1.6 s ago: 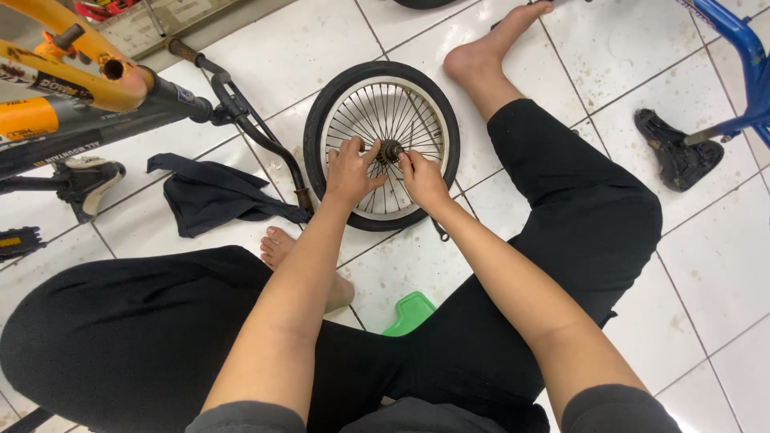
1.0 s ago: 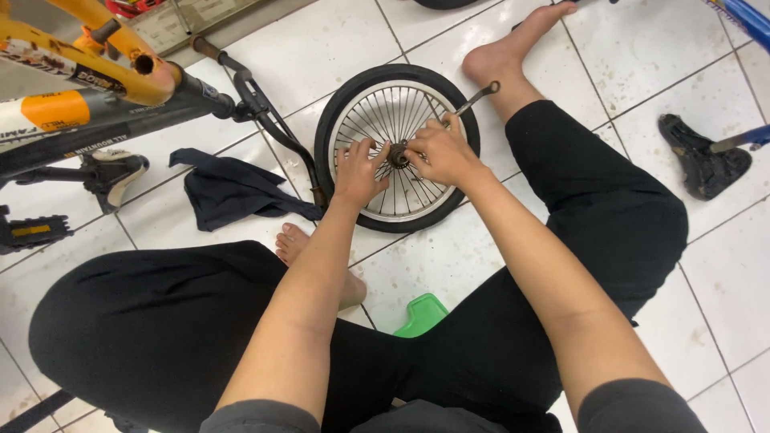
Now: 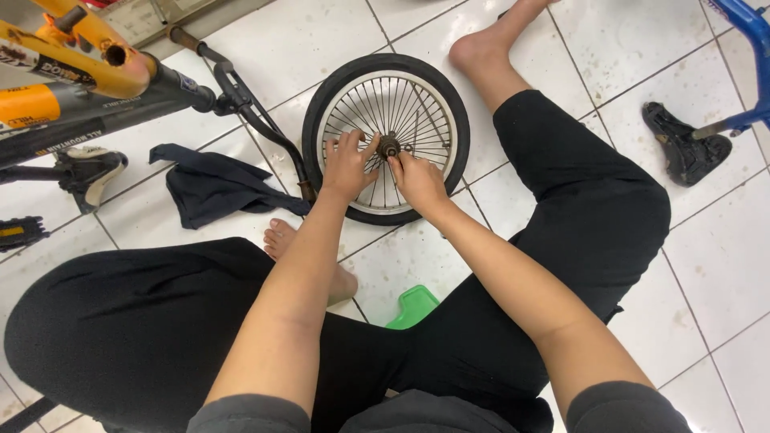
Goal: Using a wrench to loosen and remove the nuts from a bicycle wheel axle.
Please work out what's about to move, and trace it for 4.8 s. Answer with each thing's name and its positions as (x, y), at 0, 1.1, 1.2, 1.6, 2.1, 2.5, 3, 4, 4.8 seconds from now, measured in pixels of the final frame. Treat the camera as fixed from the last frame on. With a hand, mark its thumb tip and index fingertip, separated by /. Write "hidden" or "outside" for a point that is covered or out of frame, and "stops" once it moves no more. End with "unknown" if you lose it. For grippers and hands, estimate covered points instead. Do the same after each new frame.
long metal wrench: (419, 196) (425, 194) (420, 195) (422, 190) (449, 132) (418, 192) (413, 198) (395, 205) (443, 149)
right hand: (394, 158)/(401, 170) (399, 160)/(406, 176) (394, 160)/(403, 175) (395, 157)/(404, 165) (403, 148)/(403, 144) (396, 156)/(402, 175) (393, 156)/(401, 174) (389, 156)/(384, 177) (409, 138)/(407, 143)

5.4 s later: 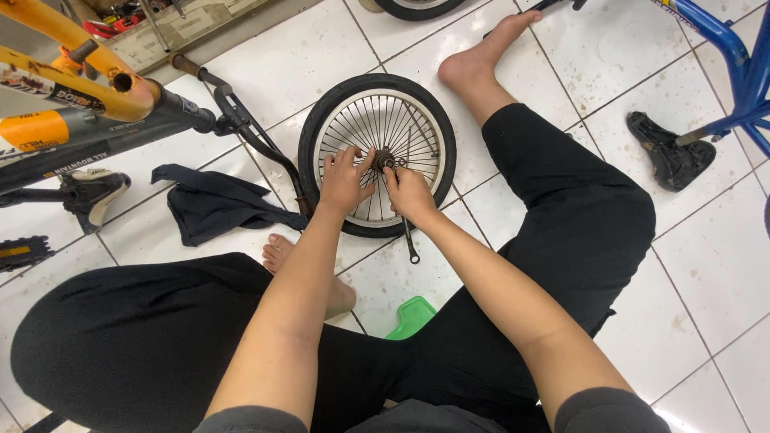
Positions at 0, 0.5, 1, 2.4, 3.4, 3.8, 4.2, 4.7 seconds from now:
long metal wrench: (402, 213) (437, 157) (429, 194) (452, 184) (433, 193) (431, 194) (428, 195) (420, 200)
left hand: (372, 186)/(375, 152) (371, 187)/(373, 153) (370, 186)/(371, 152) (369, 185)/(365, 150) (388, 169)/(389, 157) (387, 172)/(384, 157) (380, 174)/(382, 151) (387, 179)/(390, 149)
right hand: (388, 171)/(389, 192) (394, 168)/(396, 163) (394, 171)/(395, 168) (419, 161)/(415, 163) (410, 168)/(404, 165) (406, 170)/(403, 168) (398, 173)/(397, 169) (395, 175)/(392, 172)

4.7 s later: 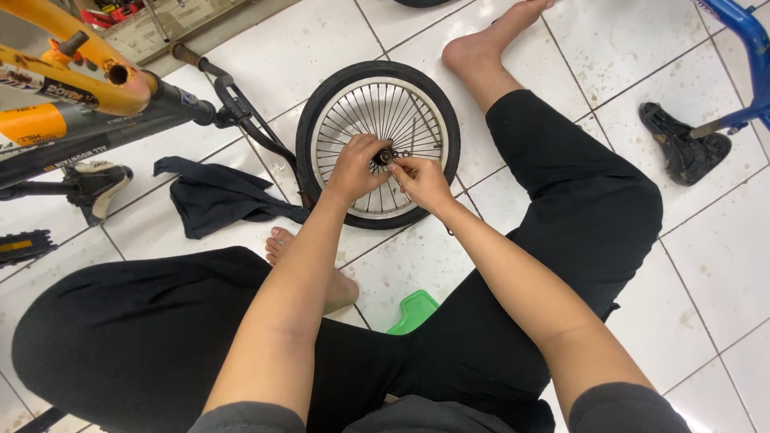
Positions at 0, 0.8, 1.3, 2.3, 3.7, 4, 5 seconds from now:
long metal wrench: (421, 195) (435, 128) (425, 113) (332, 178) (436, 171) (416, 200) (444, 150)
left hand: (388, 173)/(390, 143) (389, 165)/(380, 157) (388, 167)/(380, 159) (315, 143)/(293, 123) (314, 139)/(295, 125) (316, 137)/(297, 123) (322, 143)/(299, 120)
right hand: (395, 169)/(393, 166) (410, 157)/(408, 138) (403, 148)/(404, 126) (369, 170)/(361, 167) (401, 166)/(397, 158) (392, 178)/(390, 171) (404, 161)/(398, 154)

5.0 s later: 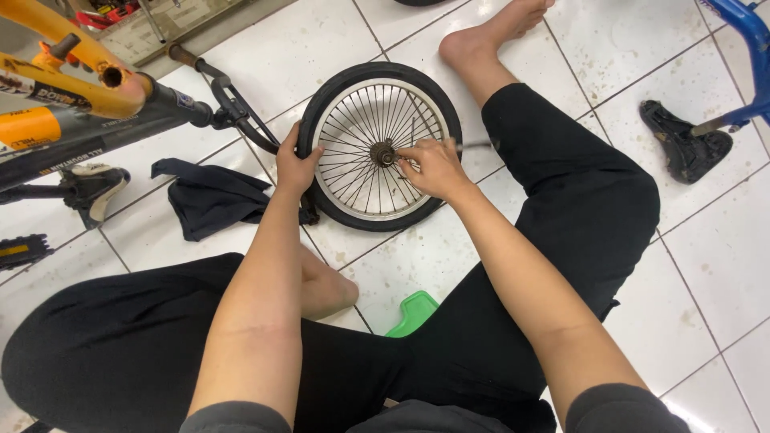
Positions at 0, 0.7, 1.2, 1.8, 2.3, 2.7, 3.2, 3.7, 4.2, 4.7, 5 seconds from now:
long metal wrench: (443, 149) (431, 188) (413, 202) (414, 202) (442, 132) (412, 202) (410, 200) (445, 133) (406, 203) (432, 178) (438, 134)
right hand: (403, 160)/(397, 153) (401, 165)/(399, 171) (399, 171)/(391, 181) (395, 173)/(391, 177) (401, 141)/(397, 138) (398, 172)/(394, 176) (394, 172)/(392, 180) (403, 147)/(407, 141) (395, 178)/(390, 186) (402, 166)/(406, 175) (396, 154)/(408, 147)

